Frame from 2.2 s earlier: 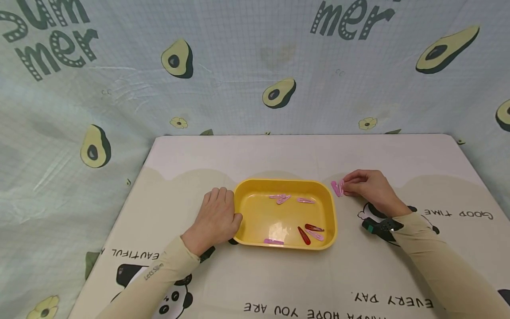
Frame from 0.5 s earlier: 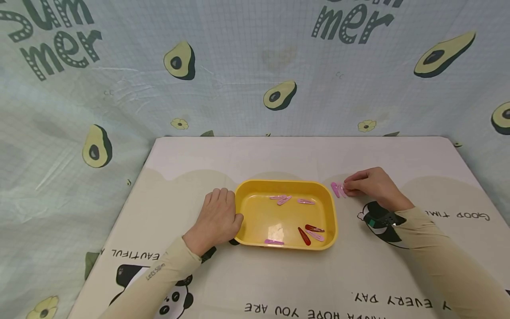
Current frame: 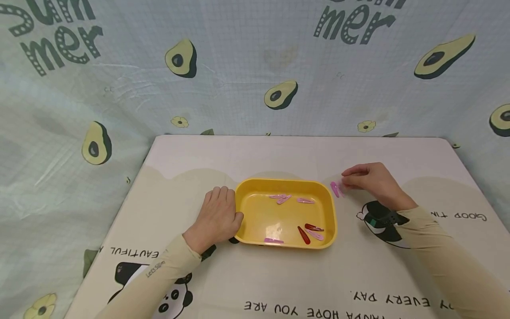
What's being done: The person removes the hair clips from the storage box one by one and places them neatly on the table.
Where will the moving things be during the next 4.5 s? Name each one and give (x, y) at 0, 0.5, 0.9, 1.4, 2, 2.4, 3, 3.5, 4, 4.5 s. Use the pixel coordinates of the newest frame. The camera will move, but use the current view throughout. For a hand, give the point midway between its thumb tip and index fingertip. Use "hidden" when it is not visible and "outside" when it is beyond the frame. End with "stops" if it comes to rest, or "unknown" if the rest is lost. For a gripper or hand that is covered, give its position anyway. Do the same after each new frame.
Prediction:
right hand: (338, 177) (329, 173) (316, 178) (299, 189) (275, 209) (264, 223) (264, 231) (266, 239) (266, 241) (268, 237)

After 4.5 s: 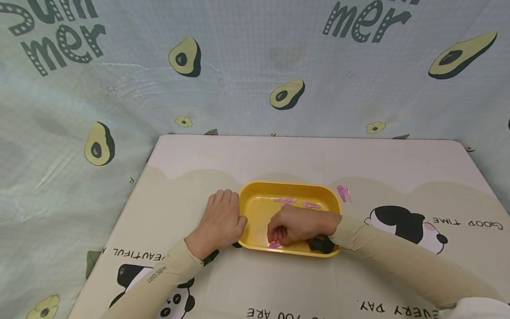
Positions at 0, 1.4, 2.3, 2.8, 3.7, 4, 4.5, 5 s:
bright pink hair clip: (276, 245) (272, 237) (276, 221) (283, 216) (307, 197) (313, 197) (323, 196) (334, 196)
right hand: (273, 242) (271, 236) (274, 221) (280, 216) (303, 198) (310, 196) (319, 194) (329, 193)

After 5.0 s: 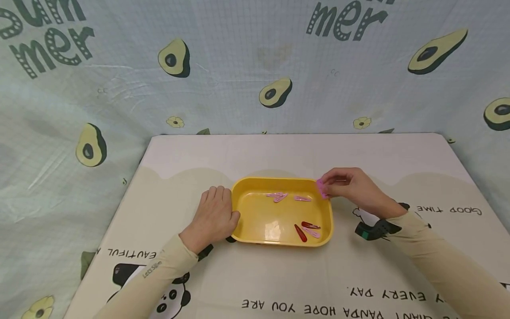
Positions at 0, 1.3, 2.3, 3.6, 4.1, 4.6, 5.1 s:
bright pink hair clip: (322, 189) (343, 183) (343, 185) stops
right hand: (317, 187) (339, 181) (340, 183) (339, 184) (341, 183) (343, 180) (340, 178)

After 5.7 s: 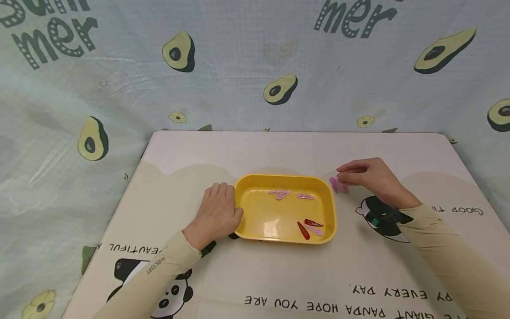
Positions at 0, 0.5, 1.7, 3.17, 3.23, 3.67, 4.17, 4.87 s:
right hand: (334, 174) (323, 177) (296, 216) (294, 230) (293, 230) (290, 228) stops

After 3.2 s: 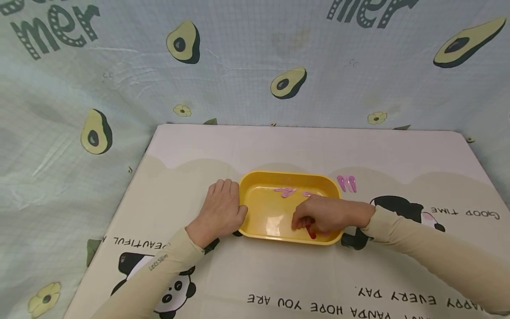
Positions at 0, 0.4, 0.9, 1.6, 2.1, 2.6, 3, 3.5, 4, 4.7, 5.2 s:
red hair clip: (311, 231) (307, 231) (306, 231) (303, 226) (301, 228) (301, 226) (300, 225) (299, 224) (299, 217) (308, 207) (316, 201)
right hand: (298, 229) (296, 227) (296, 229) (294, 230) (295, 233) (295, 233) (293, 231) (293, 228) (295, 220) (305, 211) (313, 204)

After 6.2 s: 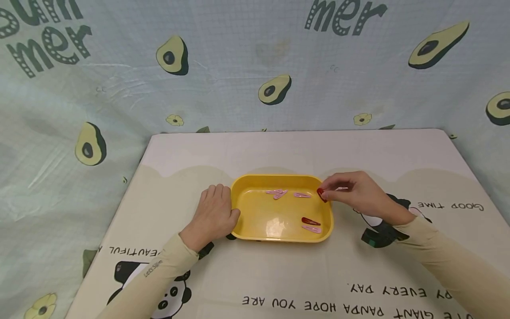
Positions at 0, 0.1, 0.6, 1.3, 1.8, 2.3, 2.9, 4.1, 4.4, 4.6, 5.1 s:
red hair clip: (322, 194) (324, 193) (336, 192) (353, 191) (354, 188) (351, 185) (350, 185) (348, 185) (344, 185) (343, 186) hidden
right hand: (318, 193) (320, 192) (334, 190) (349, 189) (351, 186) (346, 182) (345, 181) (342, 179) (340, 179) (338, 178) (325, 182)

